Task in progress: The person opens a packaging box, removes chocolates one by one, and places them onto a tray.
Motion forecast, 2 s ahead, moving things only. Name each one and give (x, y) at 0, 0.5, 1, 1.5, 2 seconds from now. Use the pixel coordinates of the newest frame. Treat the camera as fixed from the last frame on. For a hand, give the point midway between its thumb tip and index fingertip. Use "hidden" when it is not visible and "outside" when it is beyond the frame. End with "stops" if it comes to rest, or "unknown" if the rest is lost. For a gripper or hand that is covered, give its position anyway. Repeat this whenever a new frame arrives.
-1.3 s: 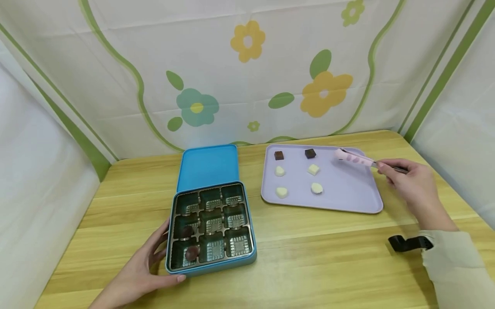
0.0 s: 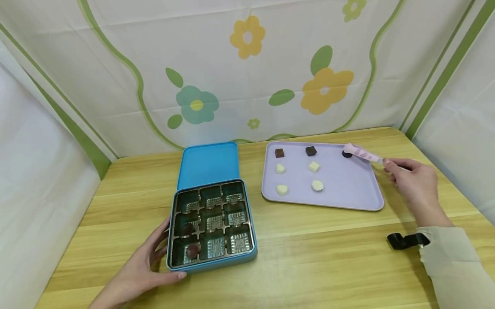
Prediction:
pink-tipped tongs: (377, 160) (373, 161) (374, 160) (372, 160) (364, 156)
right hand: (386, 161) (383, 162) (385, 160) (383, 161) (373, 158)

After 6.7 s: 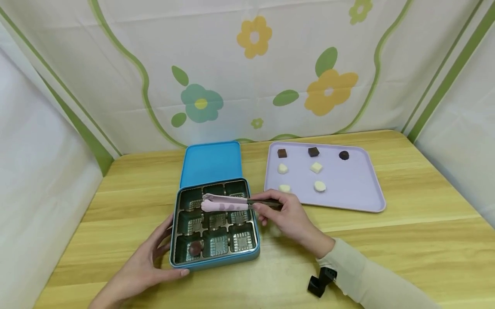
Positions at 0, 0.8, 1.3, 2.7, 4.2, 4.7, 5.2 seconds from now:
pink-tipped tongs: (243, 203) (328, 183) (379, 179) stops
heart-shaped dark chocolate: (207, 209) (293, 175) (343, 164) (347, 171) (343, 171) (349, 170) (347, 170)
right hand: (253, 205) (340, 188) (393, 185) (392, 187) (390, 188) (394, 187) (394, 186)

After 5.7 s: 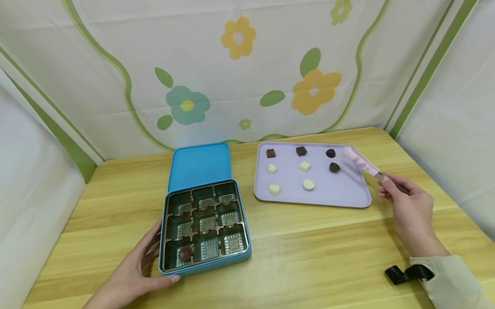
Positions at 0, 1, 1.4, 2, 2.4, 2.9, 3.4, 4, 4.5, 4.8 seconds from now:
pink-tipped tongs: (374, 171) (239, 229) (213, 237) (191, 243) (193, 241) (201, 230) (235, 205) (282, 201) (300, 199) (322, 196)
round brown milk chocolate: (185, 253) (185, 253) (185, 253) (185, 253) (181, 255) (176, 250) (196, 224) (249, 211) (268, 206) (290, 199)
right hand: (386, 175) (248, 229) (217, 239) (189, 245) (192, 241) (203, 229) (245, 201) (292, 200) (311, 198) (334, 195)

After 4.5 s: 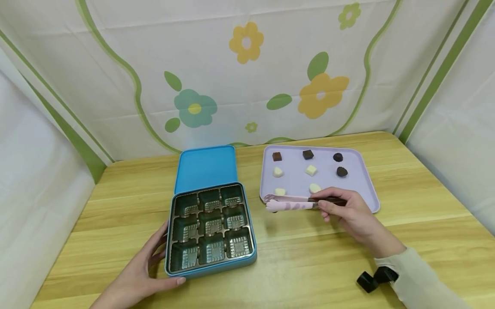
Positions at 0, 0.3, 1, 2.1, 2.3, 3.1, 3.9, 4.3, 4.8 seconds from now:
pink-tipped tongs: (306, 203) (329, 200) (374, 191) (393, 190) (394, 194) (386, 194) (390, 194) (395, 189) (342, 216)
round brown milk chocolate: (273, 209) (296, 202) (340, 187) (348, 189) (347, 189) (341, 188) (346, 189) stops
right hand: (318, 202) (341, 200) (390, 194) (407, 193) (409, 196) (398, 197) (405, 197) (409, 192) (354, 216)

